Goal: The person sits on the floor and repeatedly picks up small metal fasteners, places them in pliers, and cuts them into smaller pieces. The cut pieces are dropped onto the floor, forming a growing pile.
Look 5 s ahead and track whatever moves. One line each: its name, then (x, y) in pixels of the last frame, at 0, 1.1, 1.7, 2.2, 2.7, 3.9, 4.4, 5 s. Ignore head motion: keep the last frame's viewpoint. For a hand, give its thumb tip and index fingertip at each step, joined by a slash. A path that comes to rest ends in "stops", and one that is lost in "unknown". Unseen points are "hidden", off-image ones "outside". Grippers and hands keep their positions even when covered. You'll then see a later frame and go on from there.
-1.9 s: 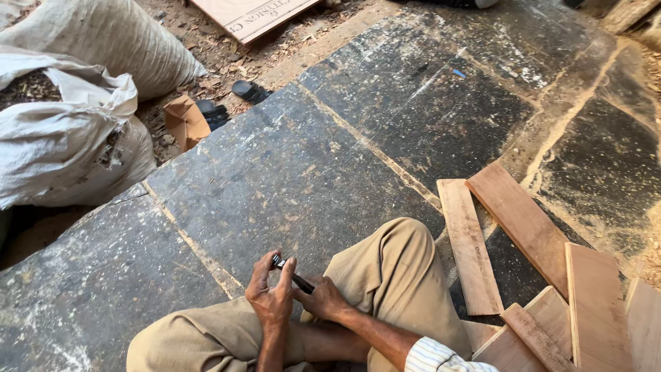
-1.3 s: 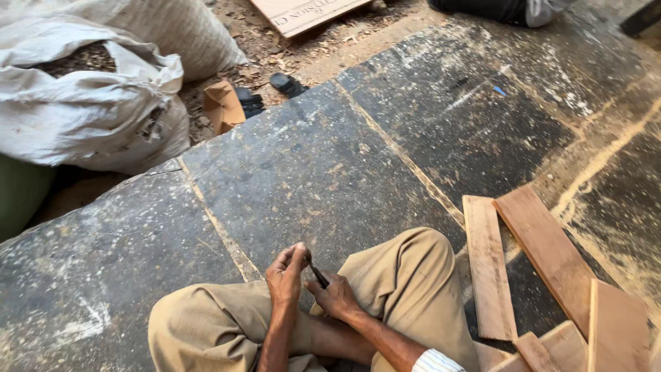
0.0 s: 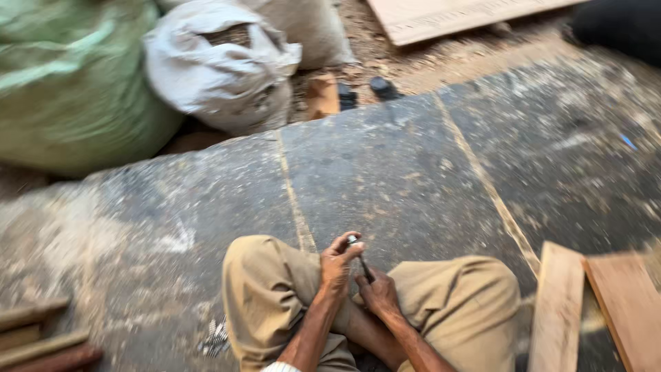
black metal pincer pliers: (362, 262) (353, 260) (361, 259) (358, 260) (361, 258) (364, 254) (379, 249) (381, 253)
small corrugated metal fastener: (352, 240) (342, 245) (352, 235) (351, 241) (352, 233) (347, 235) (264, 293) (182, 351)
left hand: (358, 246)/(353, 234) (339, 232)/(342, 236) (362, 243)/(356, 230) (348, 233)/(349, 229) (359, 235)/(358, 227) (348, 213)/(360, 221) (160, 313)/(167, 323) (188, 344)/(181, 339)
right hand: (356, 275)/(360, 271) (356, 275)/(363, 276) (359, 271)/(364, 267) (355, 271)/(364, 264) (356, 271)/(363, 263) (369, 268)/(365, 256) (374, 277)/(390, 258) (386, 274)/(399, 254)

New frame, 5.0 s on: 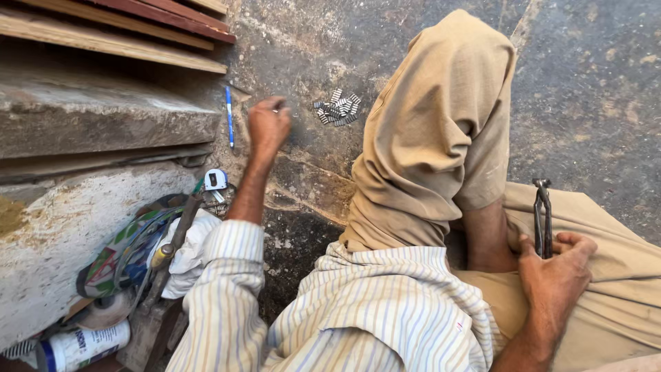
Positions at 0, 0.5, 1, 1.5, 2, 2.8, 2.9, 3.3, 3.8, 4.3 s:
black metal pincer pliers: (542, 215) (531, 212) (584, 259) (632, 283) (617, 267) (551, 240) (544, 221) (525, 209) (525, 208) (518, 215)
small corrugated metal fastener: hidden (316, 108) (555, 192) (657, 272) (628, 244) (599, 229) (600, 215) (550, 191) (539, 184) (557, 187)
left hand: (285, 110)/(281, 99) (315, 109)/(309, 106) (528, 189)/(548, 178) (623, 258)/(660, 256) (604, 238)/(625, 229) (584, 220)/(608, 213) (596, 209)/(614, 202) (564, 177)/(560, 185) (555, 171)/(550, 182) (565, 196)/(565, 187)
right hand: (523, 236)/(560, 235) (516, 231)/(531, 244) (600, 275)/(619, 255) (646, 304)/outside (631, 295)/(651, 287) (549, 253)/(582, 245) (536, 235)/(540, 241) (515, 210)/(512, 220) (516, 214)/(523, 218) (510, 212)/(504, 220)

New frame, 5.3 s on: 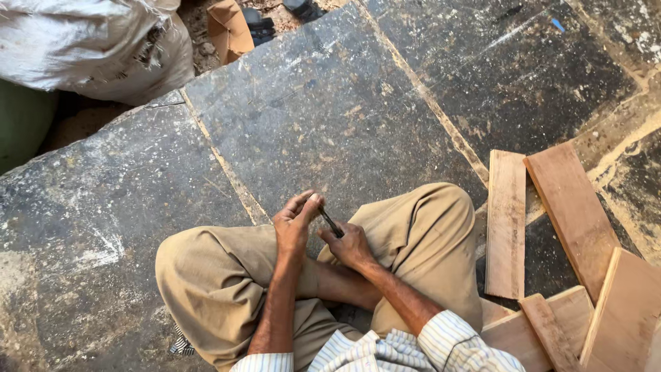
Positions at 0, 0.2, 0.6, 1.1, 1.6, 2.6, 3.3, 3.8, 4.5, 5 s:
black metal pincer pliers: (330, 221) (330, 221) (327, 219) (325, 222) (326, 222) (325, 223) (324, 217) (324, 218) (312, 232) (352, 189)
small corrugated metal fastener: hidden hidden hidden (309, 207) (308, 203) (306, 195) (309, 201) (300, 207) (288, 216) (220, 301)
left hand: (311, 198)/(312, 190) (307, 198)/(313, 194) (306, 191)/(312, 191) (301, 197)/(307, 196) (320, 202)/(313, 190) (311, 200)/(309, 191) (305, 193)/(309, 191) (304, 194)/(308, 191) (279, 200)/(291, 200) outside
right hand: (320, 230)/(330, 234) (322, 230)/(333, 233) (319, 227)/(330, 231) (322, 232)/(333, 235) (322, 233)/(332, 233) (319, 233)/(331, 235) (321, 232)/(325, 222) (321, 231)/(331, 236) (322, 249)/(316, 235) (349, 208)/(348, 205)

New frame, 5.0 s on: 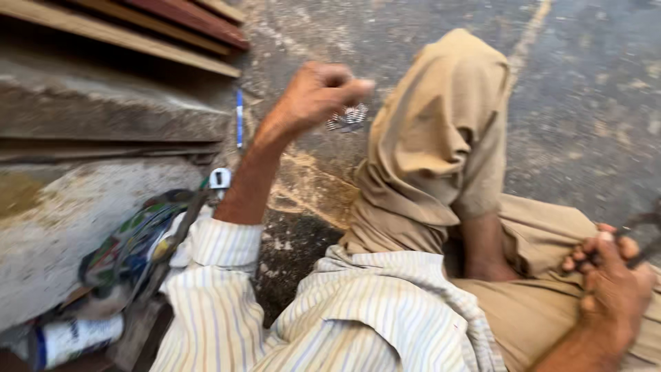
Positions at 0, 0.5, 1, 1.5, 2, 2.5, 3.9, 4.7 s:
black metal pincer pliers: (635, 236) (645, 234) (629, 208) (623, 222) (650, 240) (622, 235) (582, 229) (560, 196)
small corrugated metal fastener: (411, 122) (315, 96) hidden hidden hidden hidden hidden hidden
small corrugated metal fastener: hidden hidden (365, 93) (431, 57) outside outside (600, 190) (602, 163)
left hand: (363, 88)/(351, 105) (306, 100)/(309, 87) (364, 99)/(358, 101) (417, 66)/(420, 57) (641, 197)/outside (636, 198)/outside (604, 180)/(611, 162) (602, 180)/(613, 160)
right hand: (597, 236)/(597, 231) (622, 233)/(647, 225) (587, 223)/(588, 239) (601, 231)/(604, 233) (643, 254)/outside (624, 259)/(656, 255) (580, 240)/(610, 238) (545, 194)/(544, 200)

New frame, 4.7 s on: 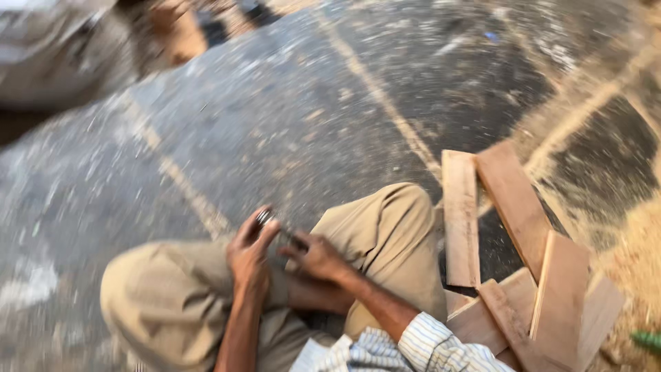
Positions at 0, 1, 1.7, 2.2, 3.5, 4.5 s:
black metal pincer pliers: (290, 236) (285, 241) (278, 241) (281, 241) stops
small corrugated metal fastener: (264, 217) (265, 219) (258, 230) (259, 222) (259, 228) (266, 219)
left hand: (276, 223)/(267, 206) (268, 223)/(264, 211) (250, 219)/(256, 219) (271, 224)/(263, 211) (250, 220)/(258, 220) (271, 221)/(267, 212)

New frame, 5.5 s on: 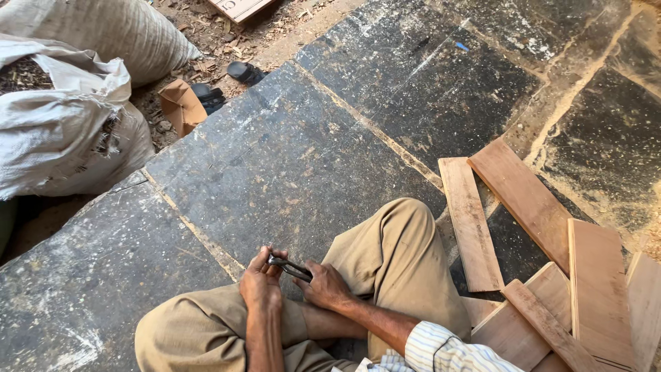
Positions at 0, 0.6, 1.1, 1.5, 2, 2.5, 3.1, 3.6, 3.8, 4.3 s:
left hand: (262, 248)/(269, 248) (279, 250)/(273, 240) (264, 247)/(273, 245) (262, 248)/(269, 247) (284, 252)/(274, 239) (270, 245)/(272, 239) (263, 250)/(269, 246) (282, 250)/(274, 241) (271, 248)/(269, 239) (258, 245)/(267, 246)

